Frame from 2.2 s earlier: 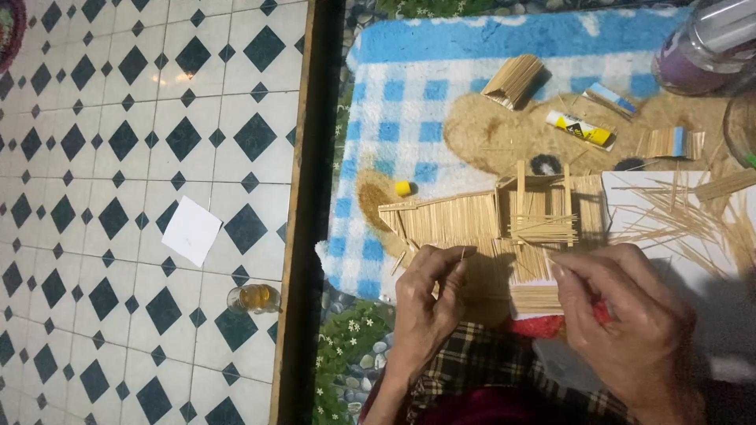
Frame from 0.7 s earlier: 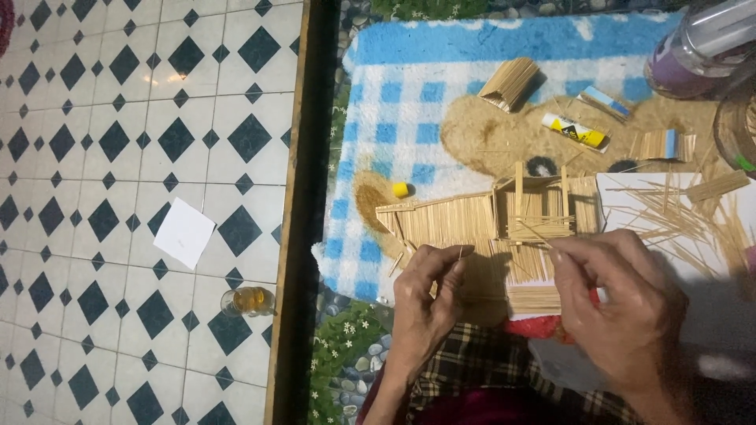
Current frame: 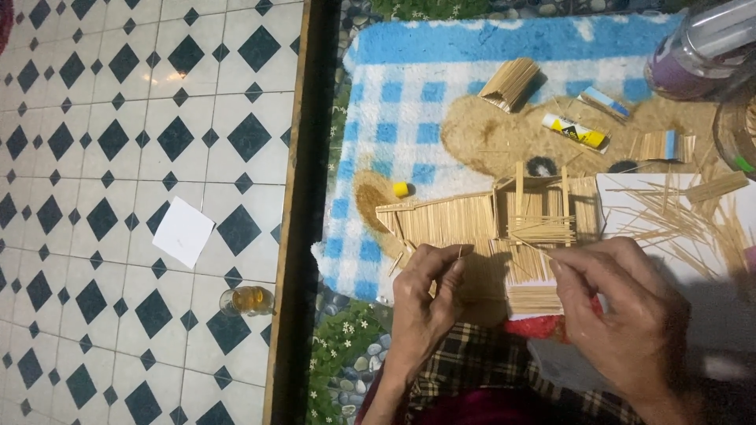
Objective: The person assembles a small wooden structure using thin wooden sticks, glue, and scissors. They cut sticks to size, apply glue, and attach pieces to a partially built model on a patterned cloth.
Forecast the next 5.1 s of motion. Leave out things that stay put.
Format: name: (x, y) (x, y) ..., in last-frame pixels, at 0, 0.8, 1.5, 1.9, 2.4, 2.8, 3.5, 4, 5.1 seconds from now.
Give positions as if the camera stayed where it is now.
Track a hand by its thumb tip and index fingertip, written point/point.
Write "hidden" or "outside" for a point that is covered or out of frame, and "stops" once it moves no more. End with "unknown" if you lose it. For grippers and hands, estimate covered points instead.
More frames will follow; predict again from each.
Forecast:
thin wooden stick: (534, 247) (562, 239) (570, 292) (575, 329) (578, 253) (571, 226) stops
thin wooden stick: (459, 254) (456, 254) (503, 288) (534, 311) (483, 267) (466, 253) stops
left hand: (459, 266)/(466, 248) (457, 266)/(463, 250) (475, 276)/(485, 262) (534, 320)/(536, 328) (486, 279)/(495, 266) (472, 267)/(477, 252) stops
right hand: (563, 262)/(555, 256) (596, 249)/(588, 239) (587, 285)/(577, 287) (570, 338)/(566, 330) (617, 255)/(612, 247) (568, 229)/(564, 222) (563, 225)/(562, 219) stops

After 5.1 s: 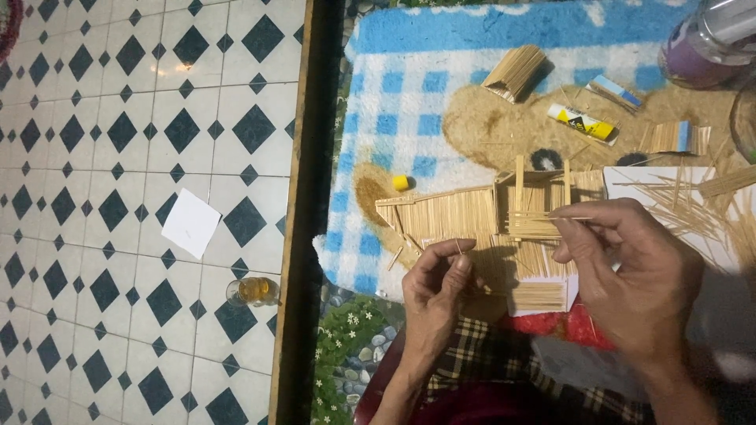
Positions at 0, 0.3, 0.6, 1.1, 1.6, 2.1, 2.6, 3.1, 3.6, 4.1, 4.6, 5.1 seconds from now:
thin wooden stick: (567, 218) (610, 217) (662, 224) (615, 228) (609, 226) (608, 213) (587, 325) (626, 386) (580, 345) (574, 275) (568, 202) (565, 206)
thin wooden stick: (458, 247) (458, 247) (465, 247) (474, 250) (469, 249) (466, 252) (520, 309) (597, 394) (547, 331) (500, 271) (459, 221) (459, 221)
left hand: (465, 261)/(473, 246) (466, 261)/(474, 246) (471, 263)/(476, 248) (481, 264)/(487, 252) (474, 264)/(481, 251) (471, 265)/(477, 250) (534, 329)/(537, 329) (604, 405)/(606, 397) (563, 355)/(579, 357) (465, 239)/(468, 230) (457, 233)/(460, 219) (456, 234)/(461, 222)
right hand: (564, 219)/(561, 216) (605, 212)/(599, 213) (652, 223)/(650, 219) (629, 232)/(622, 229) (622, 224)/(613, 230) (629, 217)/(618, 216) (604, 329)/(591, 322) (621, 392)/(612, 384) (620, 356)/(588, 339) (637, 223)/(620, 225) (589, 202)/(578, 198) (590, 212)/(574, 200)

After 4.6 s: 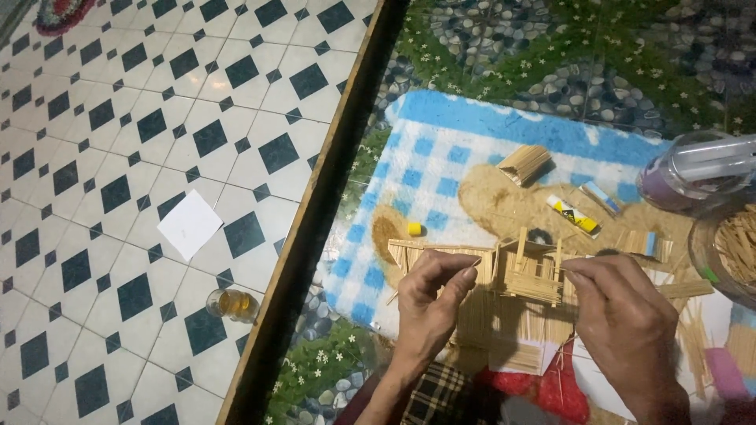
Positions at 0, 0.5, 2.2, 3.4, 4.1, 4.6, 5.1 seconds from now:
thin wooden stick: (560, 269) (556, 272) hidden hidden (546, 261) (545, 265) (556, 265)
thin wooden stick: (475, 264) (474, 265) hidden hidden (509, 245) stops
left hand: (472, 273)/(475, 263) (470, 274)/(475, 266) outside (492, 300)/(498, 283) (493, 255)/(502, 247) (496, 258)/(508, 250) (493, 261)/(507, 254)
right hand: (576, 272)/(568, 267) (575, 281)/(565, 269) outside (589, 314)/(581, 317) (566, 265)/(563, 257) (578, 272)/(562, 262) (585, 274)/(573, 265)

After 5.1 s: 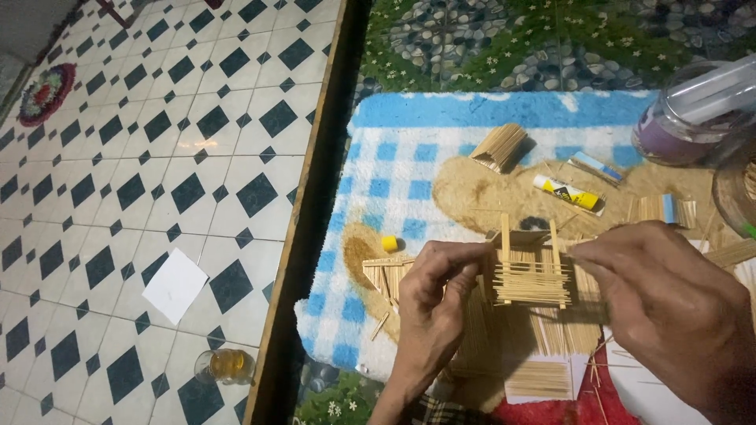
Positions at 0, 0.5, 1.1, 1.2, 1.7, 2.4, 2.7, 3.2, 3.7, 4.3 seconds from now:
thin wooden stick: (553, 256) (564, 266) (560, 267) (565, 268) (555, 269) (553, 265) (553, 267) (560, 265) (563, 265) (594, 266)
left hand: (471, 266)/(487, 254) (472, 266)/(489, 247) (465, 284)/(481, 248) (459, 295)/(481, 250) (461, 311)/(488, 253) (460, 320)/(491, 257) (461, 322)/(493, 256) (461, 323)/(484, 253) (469, 343)/(487, 254) (450, 345)/(450, 268)
right hand: (595, 262)/(575, 252) (622, 275)/(582, 261) (618, 276)/(581, 262) (623, 278)/(583, 267) (609, 284)/(572, 268) (609, 276)/(570, 256) (611, 277)/(570, 259) (617, 281)/(579, 260) (618, 279)/(582, 260) (647, 301)/(610, 278)

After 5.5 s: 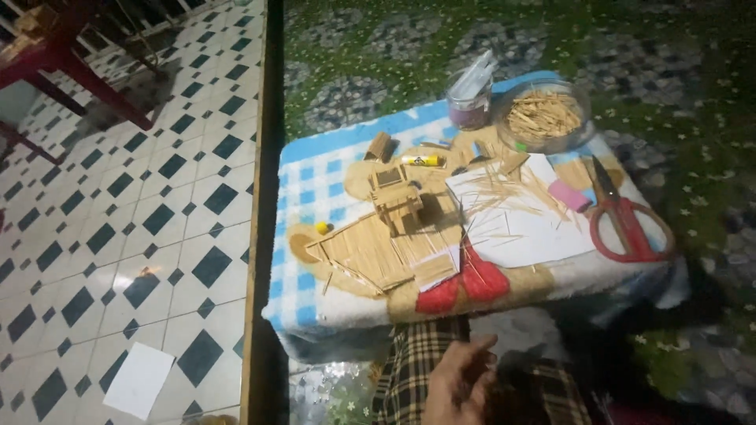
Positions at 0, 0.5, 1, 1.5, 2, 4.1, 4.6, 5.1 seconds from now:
small bunch of wooden sticks: hidden hidden hidden hidden hidden hidden (516, 194) (510, 224)
left hand: (486, 367)/(495, 337) (486, 265)/(490, 236) (504, 248)/(506, 233) (469, 221)/(472, 212) (475, 223)/(480, 210) (531, 221)/(530, 212) (515, 183)/(513, 188) (498, 209)/(501, 212)

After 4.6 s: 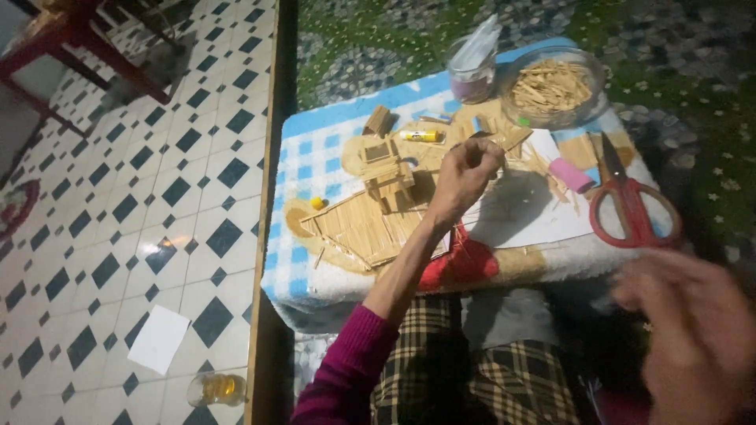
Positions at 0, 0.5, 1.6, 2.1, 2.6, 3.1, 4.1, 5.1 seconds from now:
small bunch of wooden sticks: (502, 165) (489, 196) (443, 242) (450, 235) (449, 235) (436, 247) (459, 212) (477, 224)
left hand: (501, 153)/(500, 159) (476, 180)/(479, 182) (436, 227)/(438, 231) (452, 231)/(450, 237) (449, 231)/(449, 236) (441, 249)/(438, 253) (463, 218)/(465, 219) (471, 215)/(468, 220)
right hand: (645, 275)/(643, 252) (496, 207)/(496, 197) (453, 266)/(455, 254) (469, 261)/(473, 256) (473, 257)/(474, 253) (493, 214)/(490, 205) (497, 214)/(499, 217) (494, 261)/(501, 245)

